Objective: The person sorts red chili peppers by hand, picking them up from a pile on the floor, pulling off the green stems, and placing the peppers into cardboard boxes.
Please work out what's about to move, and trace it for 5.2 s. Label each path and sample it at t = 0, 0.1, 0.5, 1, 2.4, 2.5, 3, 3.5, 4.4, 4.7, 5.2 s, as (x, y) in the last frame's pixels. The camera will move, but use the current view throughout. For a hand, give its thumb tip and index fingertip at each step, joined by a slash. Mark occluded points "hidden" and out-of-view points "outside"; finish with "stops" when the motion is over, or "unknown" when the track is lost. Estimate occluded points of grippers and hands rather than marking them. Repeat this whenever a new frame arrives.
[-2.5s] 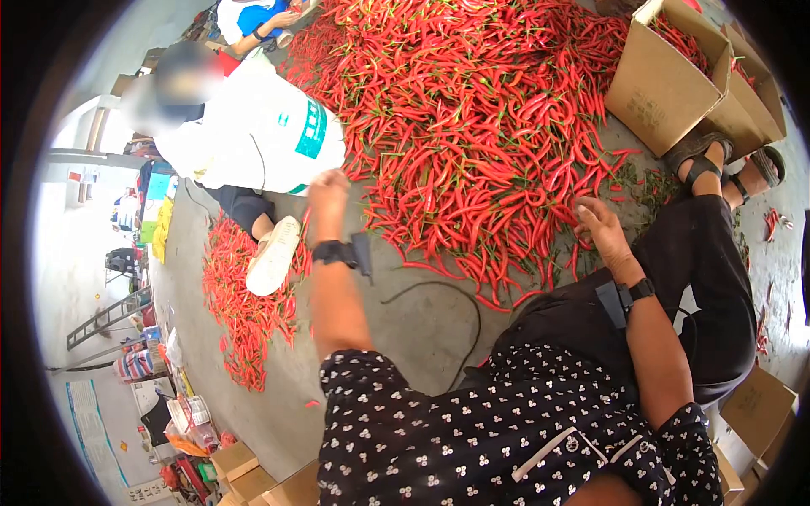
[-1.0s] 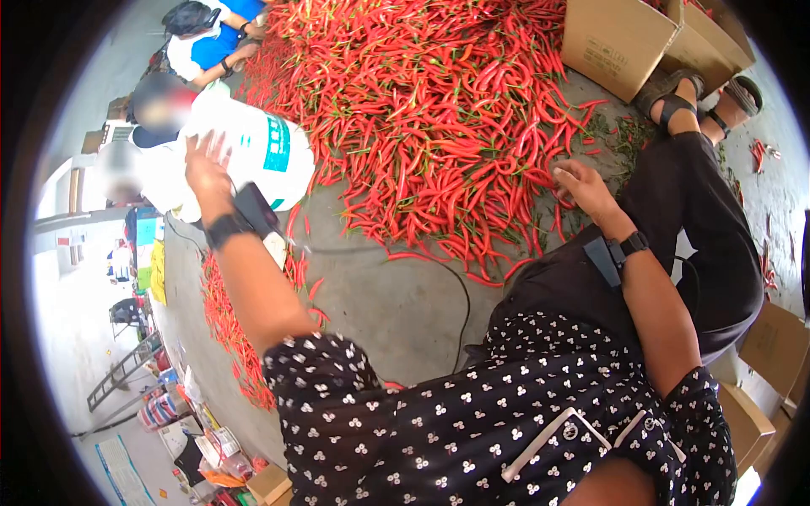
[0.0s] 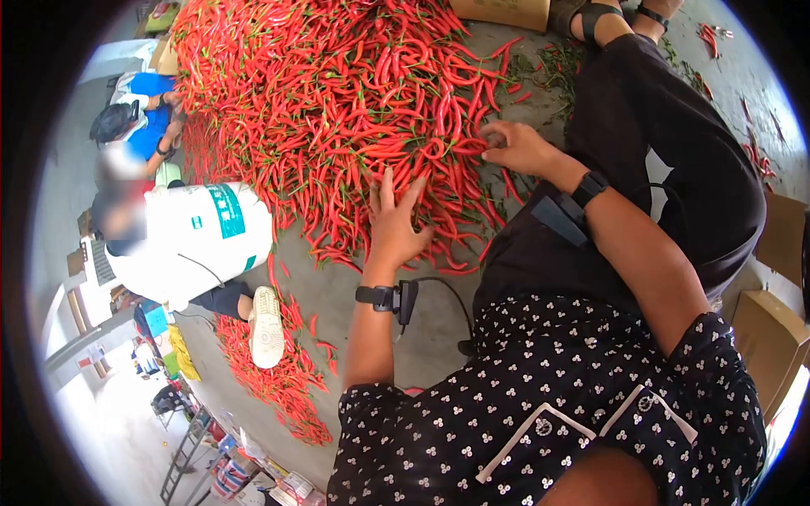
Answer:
small red chili pepper: hidden hidden (416, 171) (182, 222) hidden hidden hidden hidden hidden hidden hidden
red chili pepper: hidden hidden hidden hidden hidden hidden hidden (454, 123) (483, 92) (488, 87) (496, 88)
left hand: (430, 228)/(421, 181) (434, 202)/(429, 180) (424, 171)/(420, 163) (182, 231)/(185, 218) (413, 223)/(357, 184) (416, 227)/(376, 176) (425, 207)/(421, 149) (430, 181)/(431, 126) (440, 150)/(476, 116) (451, 130)/(487, 103) (444, 138)/(467, 117)
right hand: (485, 157)/(484, 132) (484, 157)/(483, 134) (485, 153)/(483, 135) (487, 155)/(486, 140) (483, 153)/(482, 125) (474, 153)/(471, 120) (437, 183)/(434, 179) (460, 121)/(458, 129) (491, 86)/(486, 93) (498, 83)/(492, 88) (506, 85)/(502, 89)

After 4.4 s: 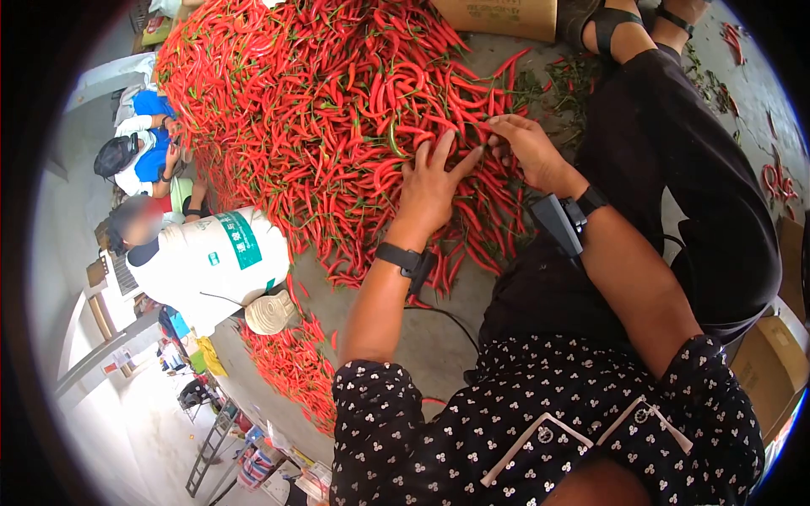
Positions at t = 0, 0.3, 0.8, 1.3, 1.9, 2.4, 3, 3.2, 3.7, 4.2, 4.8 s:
red chili pepper: (485, 126) (490, 119) (498, 122) (496, 121) (498, 119) (502, 113) (504, 119) (506, 121) (506, 123) (501, 124) (499, 123)
handful of red chili peppers: hidden (430, 145) (436, 141) (336, 138) outside outside hidden hidden hidden hidden hidden
left hand: (442, 190)/(478, 154) (452, 168)/(489, 137) (445, 177)/(467, 156) (335, 137)/(335, 123) outside unknown
right hand: (493, 120)/(488, 126) (500, 115)/(495, 119) (509, 117)/(505, 121) (507, 118)/(503, 120) (503, 115)/(501, 117) (509, 110)/(508, 112) (512, 117)/(509, 117) (515, 121)/(511, 120) (517, 123)/(513, 124) stops

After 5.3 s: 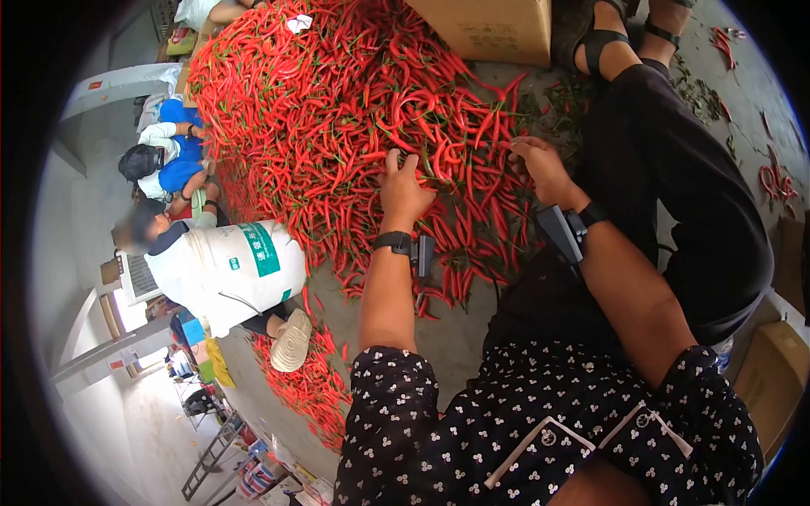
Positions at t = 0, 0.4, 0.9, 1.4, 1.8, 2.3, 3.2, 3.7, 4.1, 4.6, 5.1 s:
red chili pepper: (505, 145) (502, 145) (503, 140) (506, 139) (508, 139) (511, 138) (552, 135) (537, 113) hidden hidden hidden
handful of red chili peppers: (408, 164) (380, 190) (345, 154) outside outside hidden hidden hidden hidden hidden hidden
small bunch of red chili peppers: hidden hidden hidden hidden hidden hidden hidden hidden (516, 103) (510, 107) (452, 178)
left hand: (430, 190)/(416, 159) (390, 182)/(374, 168) (324, 141)/(324, 120) outside outside (433, 219)/(430, 189) (526, 260)/(546, 245) (449, 214)/(449, 207) (491, 117)/(482, 97) (465, 150)/(462, 147) (398, 160)/(410, 158)
right hand: (515, 146)/(509, 144) (513, 145)/(508, 143) (512, 142)/(509, 142) (508, 139)/(506, 139) (510, 136)/(509, 136) (518, 140)/(516, 141) (553, 137)/(547, 131) (532, 121)/(533, 115) (523, 116)/(530, 107) (516, 117)/(517, 120) (466, 190)/(462, 191)

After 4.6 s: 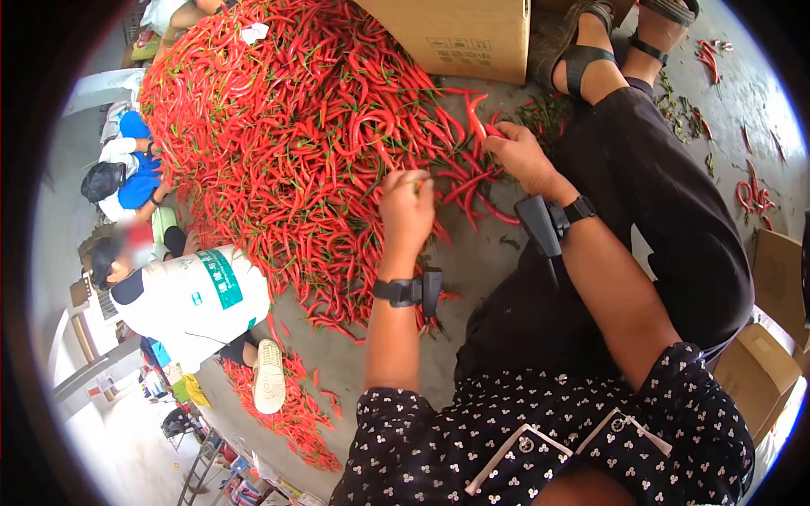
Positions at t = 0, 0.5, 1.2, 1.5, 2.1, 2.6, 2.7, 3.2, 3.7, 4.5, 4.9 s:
small bunch of red chili peppers: (480, 132) (416, 216) (476, 171) (474, 163) (483, 167) (484, 167) (480, 170) (475, 178) (482, 171) (501, 159) (499, 160)
handful of red chili peppers: hidden hidden (373, 118) (379, 108) (374, 127) (337, 198) (332, 212) (348, 219) (313, 98) hidden hidden
thin red chili pepper: hidden hidden hidden hidden hidden hidden hidden hidden hidden (460, 125) (425, 158)
left hand: (429, 182)/(426, 178) (357, 196)/(370, 194) (403, 116)/(357, 96) (420, 122)/(375, 86) (399, 144)/(376, 112) (342, 204)/(331, 193) (322, 223)/(314, 215) (329, 239)/(345, 223) (271, 124)/(275, 101) (451, 128)/(456, 119) (424, 167)/(421, 162)
right hand: (486, 143)/(486, 145) (431, 228)/(426, 227) (467, 183)/(460, 176) (466, 179)/(460, 171) (475, 180)/(466, 172) (476, 180)/(466, 172) (473, 181)/(463, 173) (469, 188)/(461, 180) (474, 182)/(465, 174) (493, 167)/(489, 160) (493, 170)/(489, 163)

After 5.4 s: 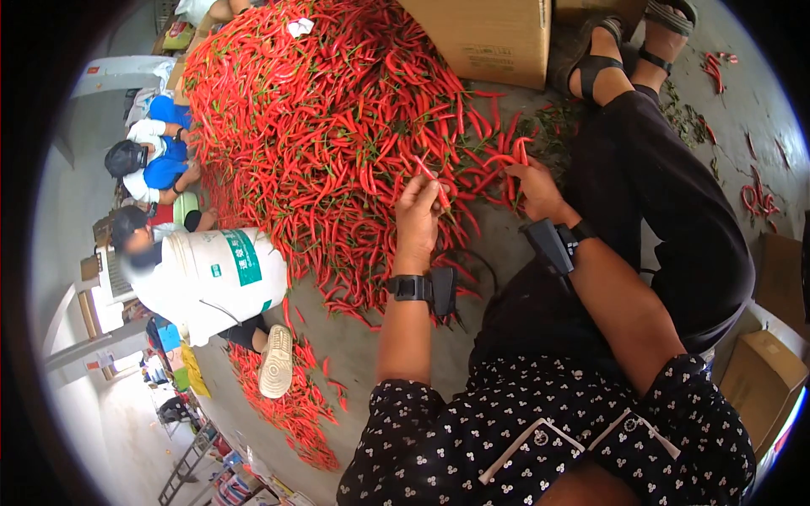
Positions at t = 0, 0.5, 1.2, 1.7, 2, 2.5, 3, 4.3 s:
left hand: (431, 181)/(434, 176) (166, 264)/(175, 249) (466, 218)/(457, 171) (414, 211)/(410, 202) (435, 217)/(426, 206) (427, 194)/(419, 195) (195, 292)/(192, 283) (439, 230)/(408, 204)

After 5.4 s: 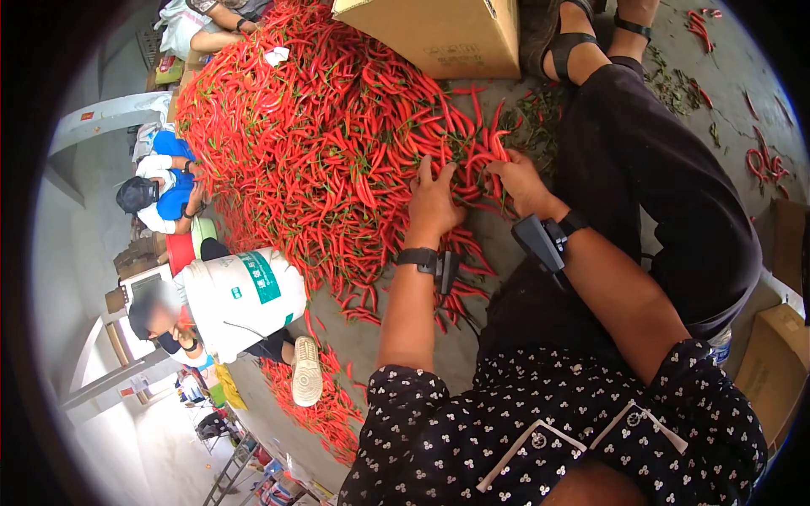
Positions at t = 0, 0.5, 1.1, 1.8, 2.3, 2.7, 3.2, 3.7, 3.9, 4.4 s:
handful of red chili peppers: (440, 180) (443, 175) (437, 178) (438, 182) (363, 192) (335, 164) outside outside outside outside
left hand: (460, 212)/(455, 166) (454, 202)/(454, 166) (452, 203)/(450, 171) (450, 199)/(449, 175) (366, 191)/(359, 181) (323, 164)/(322, 140) outside outside outside outside
right hand: (488, 165)/(486, 161) (489, 166)/(485, 160) (490, 170)/(486, 164) (490, 169)/(485, 165) (487, 167)/(485, 165) (489, 166)/(486, 164) (487, 164)/(482, 162) (477, 162)/(475, 150) (474, 159)/(475, 145) (474, 155)/(474, 144)

